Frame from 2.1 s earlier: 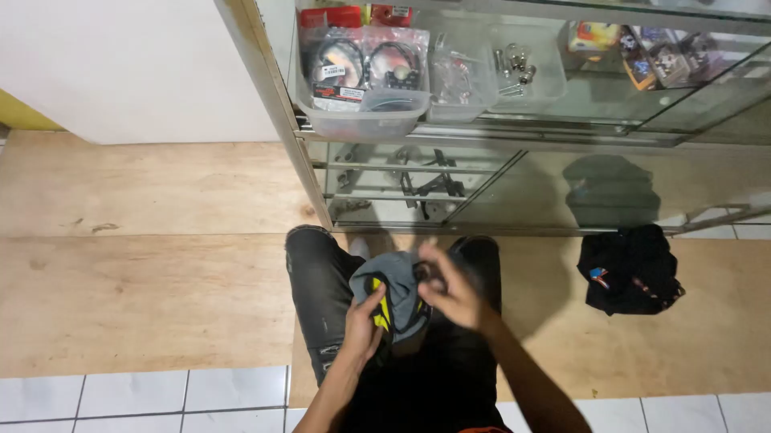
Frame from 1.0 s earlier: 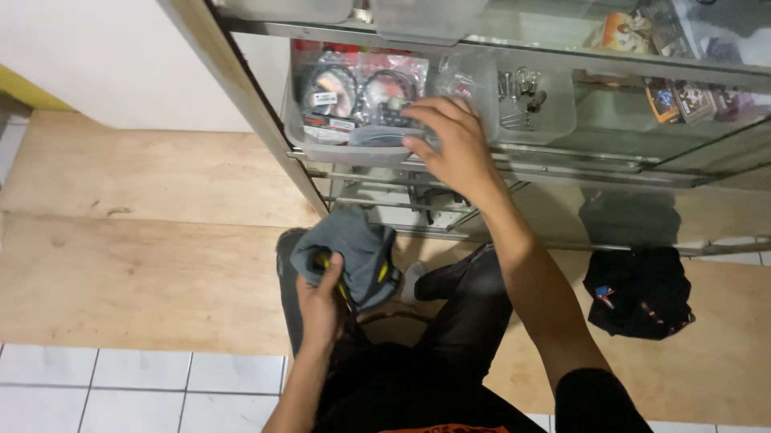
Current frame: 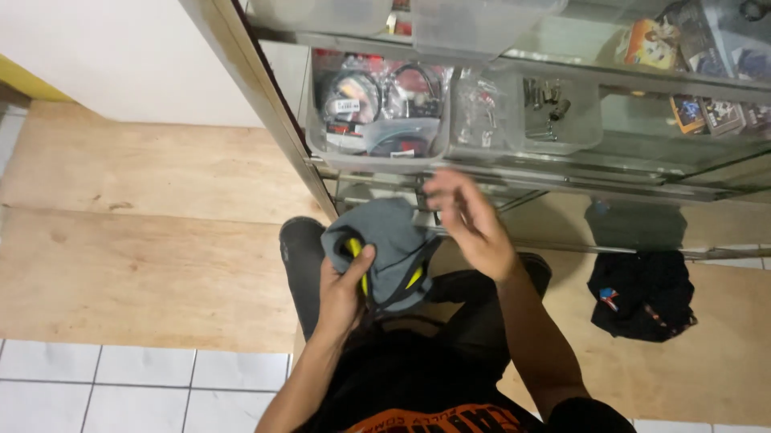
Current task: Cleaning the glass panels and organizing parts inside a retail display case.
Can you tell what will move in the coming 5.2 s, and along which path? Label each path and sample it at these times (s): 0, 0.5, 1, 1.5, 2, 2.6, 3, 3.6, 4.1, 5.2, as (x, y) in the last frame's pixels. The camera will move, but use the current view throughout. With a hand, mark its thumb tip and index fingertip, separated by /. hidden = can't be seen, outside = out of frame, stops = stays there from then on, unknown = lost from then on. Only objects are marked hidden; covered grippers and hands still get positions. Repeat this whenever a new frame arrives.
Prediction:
gray and yellow cleaning cloth: (383, 253) (398, 245) (435, 244) (525, 239) (589, 45) (552, 32) (568, 30) (608, 25) stops
zip bag with coiled black cable: (401, 138) (401, 138) (401, 138) (401, 138) (401, 138) (401, 138) (401, 138) (401, 138) (411, 135) (387, 132)
left hand: (370, 249)/(371, 231) (373, 236)/(358, 189) (378, 259)/(383, 214) (482, 243)/(448, 180) (421, 241)/(362, 184) (334, 240)/(324, 229) (333, 243)/(325, 234) (359, 202)/(350, 188) (354, 161)/(354, 147) (332, 152)/(341, 107)
right hand: (444, 198)/(444, 169) (449, 263)/(442, 240) (472, 251)/(464, 226) (569, 248)/(602, 207) (645, 26)/(658, 16) (572, 22)/outside unknown

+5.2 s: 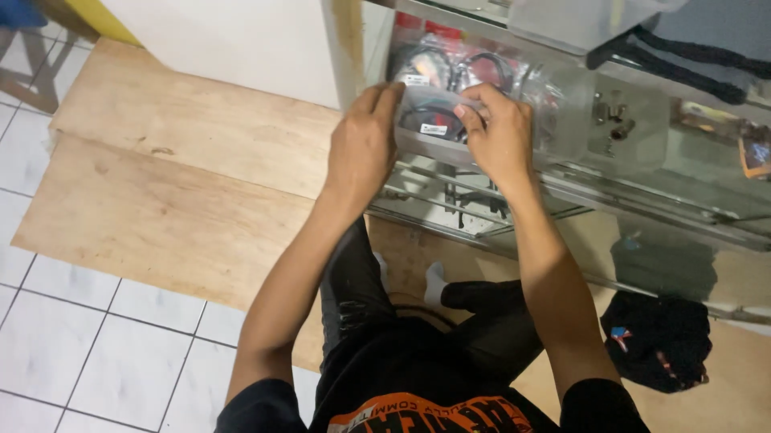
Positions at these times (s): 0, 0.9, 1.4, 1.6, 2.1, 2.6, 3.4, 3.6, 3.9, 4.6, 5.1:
zip bag with coiled black cable: (434, 118) (443, 137) stops
clear bag with black cable loop: (484, 72) (472, 80) (475, 85) (471, 100) (459, 114) (460, 129) stops
labeled bag with coiled cable: (424, 67) (424, 67) (424, 67) (424, 67) (424, 67) (405, 65) (432, 60) (443, 55) (431, 66) (408, 62) (417, 77)
left hand: (379, 126)/(398, 84) (402, 130)/(427, 97) (411, 132)/(423, 115) (412, 131)/(421, 121) (419, 127)/(422, 119) (419, 141)/(413, 111) (426, 146)/(410, 102) (429, 148)/(410, 108) (429, 148)/(413, 113) (428, 145)/(415, 123) (429, 147)/(415, 124)
right hand: (458, 109)/(463, 101) (473, 123)/(478, 89) (468, 117)/(490, 53) (488, 90)/(490, 65) (470, 107)/(470, 89) (427, 70)/(436, 30) (465, 44)/(474, 27) (479, 38)/(477, 31) (465, 48)/(466, 48) (440, 52)/(449, 32) (445, 68)/(454, 44)

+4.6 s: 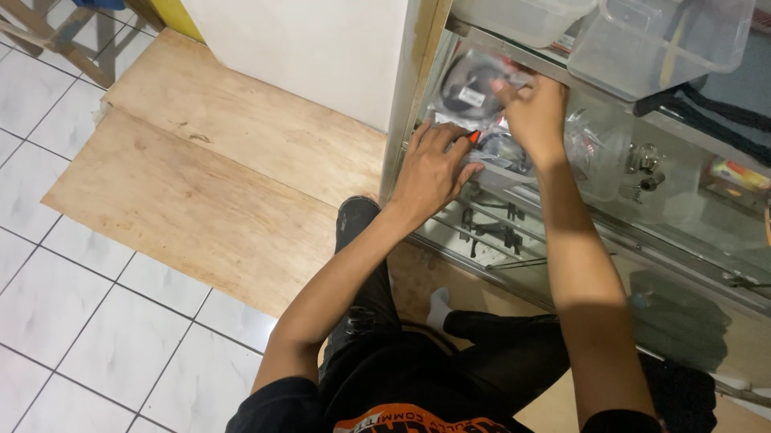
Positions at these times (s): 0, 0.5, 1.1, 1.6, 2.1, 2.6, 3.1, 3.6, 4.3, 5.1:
labeled bag with coiled cable: (473, 87) (481, 101) (484, 105) (486, 105) (486, 105) (486, 105) (488, 107) (482, 118) (482, 114) (476, 102)
left hand: (478, 165)/(470, 143) (479, 167)/(470, 143) (478, 166)/(468, 145) (480, 169)/(468, 146) (492, 171)/(468, 139) (488, 169)/(468, 139) (472, 159)/(464, 134) (464, 152)/(464, 146) (464, 149)/(464, 142) (470, 145)/(475, 138)
right hand: (502, 84)/(514, 67) (505, 98)/(518, 78) (506, 102)/(514, 85) (539, 97)/(545, 78) (536, 112)/(553, 82) (541, 118)/(546, 100) (519, 95)/(529, 78) (495, 132)/(501, 105) (498, 125)/(507, 92) (521, 163)/(516, 146)

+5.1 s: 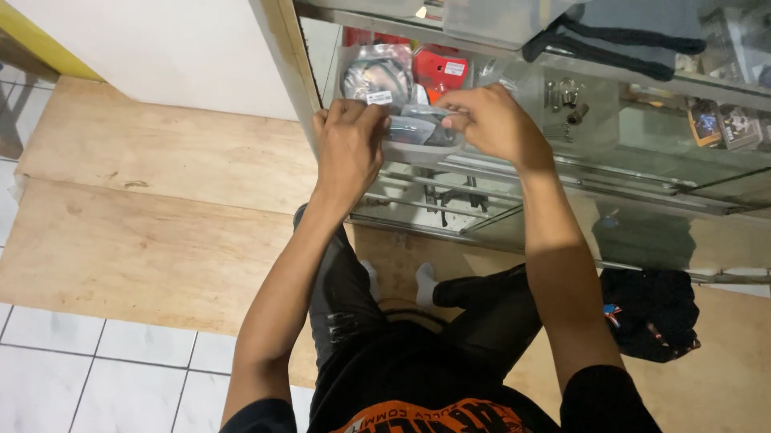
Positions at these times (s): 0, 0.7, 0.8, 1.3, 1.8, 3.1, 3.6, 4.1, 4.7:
clear bag with black cable loop: (434, 120) (445, 132) (445, 132) hidden hidden hidden hidden hidden hidden
labeled bag with coiled cable: (376, 79) (393, 87) (396, 86) (413, 90) stops
red carded parts package: (441, 70) (442, 78) (443, 78) (445, 82) (444, 81) (450, 85) stops
left hand: (384, 125)/(386, 117) (377, 98)/(368, 57) (378, 90)/(364, 47) (428, 100)/(420, 70) (428, 102)/(419, 66) (429, 104)/(413, 68) (429, 105)/(411, 68) (428, 106)/(410, 69) (428, 106)/(407, 60)
right hand: (441, 129)/(433, 113) (455, 68)/(446, 44) (454, 68)/(446, 46) (458, 70)/(453, 46) (453, 67)/(457, 43) (415, 32)/(410, 17) (424, 26)/(420, 16) (421, 25)/(421, 15) (436, 22)/(440, 7)

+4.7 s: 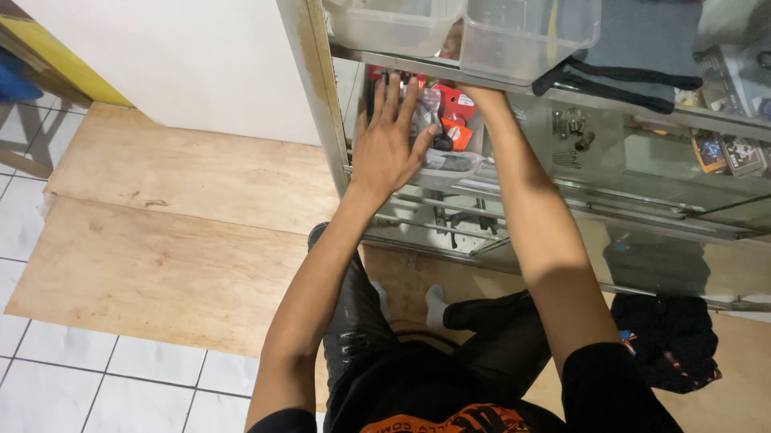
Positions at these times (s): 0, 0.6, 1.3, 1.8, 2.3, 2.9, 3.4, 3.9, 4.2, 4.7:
left hand: (433, 127)/(413, 84) (433, 125)/(412, 83) (420, 132)/(395, 82) (403, 175)/(382, 141) (404, 180)/(385, 144) (484, 201)/(487, 164) (486, 211)/(488, 180) (395, 270)/(397, 250) (378, 283)/(375, 269) (386, 238)/(379, 223)
right hand: (441, 48)/(445, 34) (422, 41)/(427, 18) (469, 55)/(468, 37) (464, 84)/(461, 74) (494, 120)/(493, 101) (535, 199)/(549, 171) (529, 156)/(542, 130) (564, 193)/(580, 173) (567, 186)/(582, 169) (477, 185)/(490, 158)

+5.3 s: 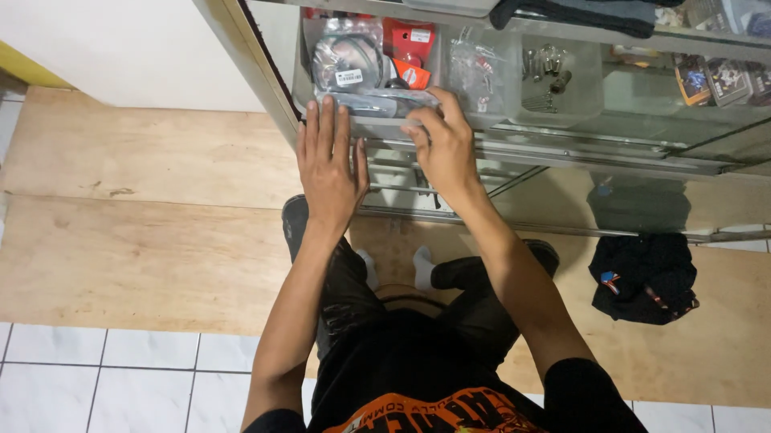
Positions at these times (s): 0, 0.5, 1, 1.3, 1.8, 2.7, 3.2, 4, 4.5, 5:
zip bag with coiled black cable: (367, 105) (367, 105) (367, 105) (367, 105) (367, 105) (367, 105) (367, 105) (367, 105) (391, 97) (394, 80)
left hand: (355, 143)/(343, 107) (353, 144)/(337, 103) (354, 144)/(338, 105) (355, 146)/(338, 105) (355, 145)/(336, 105) (357, 149)/(336, 108) (376, 152)/(353, 112) (375, 144)/(350, 105) (362, 124)/(353, 75) (350, 70)/(359, 60)
right hand: (410, 127)/(414, 117) (426, 134)/(431, 99) (471, 122)/(469, 110) (468, 121)/(467, 112) (543, 124)/(550, 100) (534, 129)/(533, 115) (467, 121)/(470, 105) (419, 110)/(433, 86) (416, 106)/(413, 77) (424, 68)/(412, 51)

